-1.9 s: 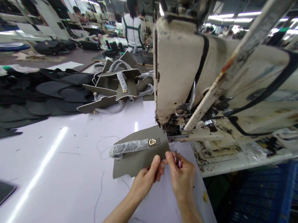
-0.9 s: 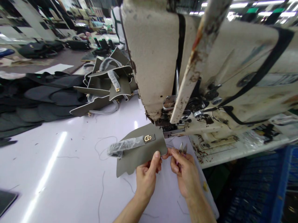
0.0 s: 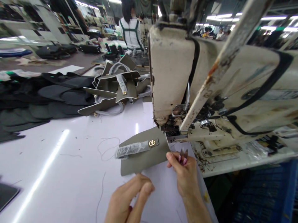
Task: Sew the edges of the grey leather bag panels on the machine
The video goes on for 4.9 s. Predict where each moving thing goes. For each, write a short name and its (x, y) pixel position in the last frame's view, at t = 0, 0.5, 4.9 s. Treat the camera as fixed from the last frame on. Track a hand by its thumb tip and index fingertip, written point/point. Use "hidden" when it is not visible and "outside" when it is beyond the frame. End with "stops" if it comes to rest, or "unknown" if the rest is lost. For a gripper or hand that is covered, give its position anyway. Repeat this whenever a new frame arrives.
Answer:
grey leather bag panel with wrapped handle: (143, 152) (129, 152) (148, 173)
pink-handled thread snips: (183, 159) (181, 158) (176, 145)
left hand: (150, 181)/(152, 189) (160, 141)/(159, 132) (158, 135)/(159, 151)
right hand: (169, 153)/(168, 165) (167, 154)/(167, 165) (161, 138)/(159, 145)

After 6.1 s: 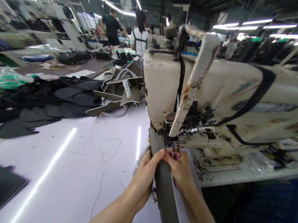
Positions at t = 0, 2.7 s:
grey leather bag panel with wrapped handle: (162, 177) (159, 159)
pink-handled thread snips: (176, 152) (179, 146)
right hand: (161, 151)/(160, 158) (167, 141)/(165, 145)

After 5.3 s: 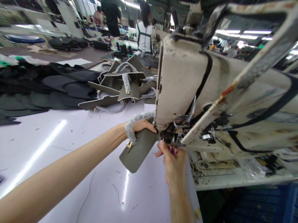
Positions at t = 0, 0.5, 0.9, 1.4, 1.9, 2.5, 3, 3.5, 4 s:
grey leather bag panel with wrapped handle: (145, 138) (146, 137) (146, 143) (150, 149) (150, 147) (151, 149) (154, 154) (156, 154) (154, 150)
pink-handled thread snips: (173, 147) (173, 148) (166, 151) (173, 152) (172, 149) (171, 153) (185, 151) (187, 149) (185, 148)
right hand: (162, 140)/(158, 149) (161, 140)/(157, 148) (157, 144)/(153, 159) (159, 145)/(157, 148) (159, 143)/(158, 143) (159, 148)/(159, 160) (170, 148)/(170, 155) (173, 145)/(173, 150) (172, 145)/(173, 149)

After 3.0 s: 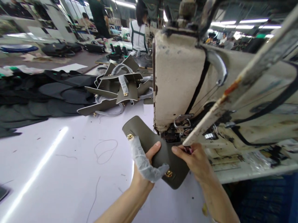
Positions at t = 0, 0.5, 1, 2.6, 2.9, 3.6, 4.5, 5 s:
grey leather bag panel with wrapped handle: (157, 155) (159, 155) (157, 150) (154, 138) (153, 135) (151, 126) (146, 123) (139, 129)
pink-handled thread snips: (188, 149) (190, 147) (188, 146) (180, 151) (181, 153) (175, 155) (171, 153) (169, 153)
right hand: (173, 148)/(174, 155) (176, 145)/(176, 150) (174, 145)/(176, 148) (167, 147)/(167, 157) (166, 150)/(174, 164) (161, 147)/(161, 159) unknown

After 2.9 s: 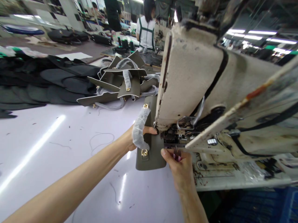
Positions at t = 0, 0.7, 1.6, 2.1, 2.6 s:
grey leather bag panel with wrapped handle: (151, 134) (150, 124) (145, 121) (138, 126) (128, 149)
pink-handled thread snips: (177, 155) (171, 156) (167, 154) (166, 153) (172, 160)
right hand: (163, 150)/(169, 165) (157, 147)/(157, 159) unknown

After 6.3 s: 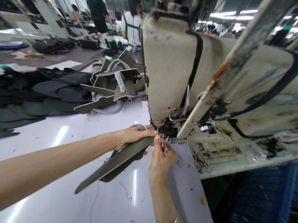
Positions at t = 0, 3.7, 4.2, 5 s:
grey leather bag panel with wrapped handle: (122, 159) hidden (118, 139) (118, 139)
grey leather bag panel with wrapped handle: hidden outside outside (139, 146)
pink-handled thread snips: (165, 145) hidden outside (175, 166)
right hand: (160, 135)/(151, 142) outside outside (159, 163)/(157, 175)

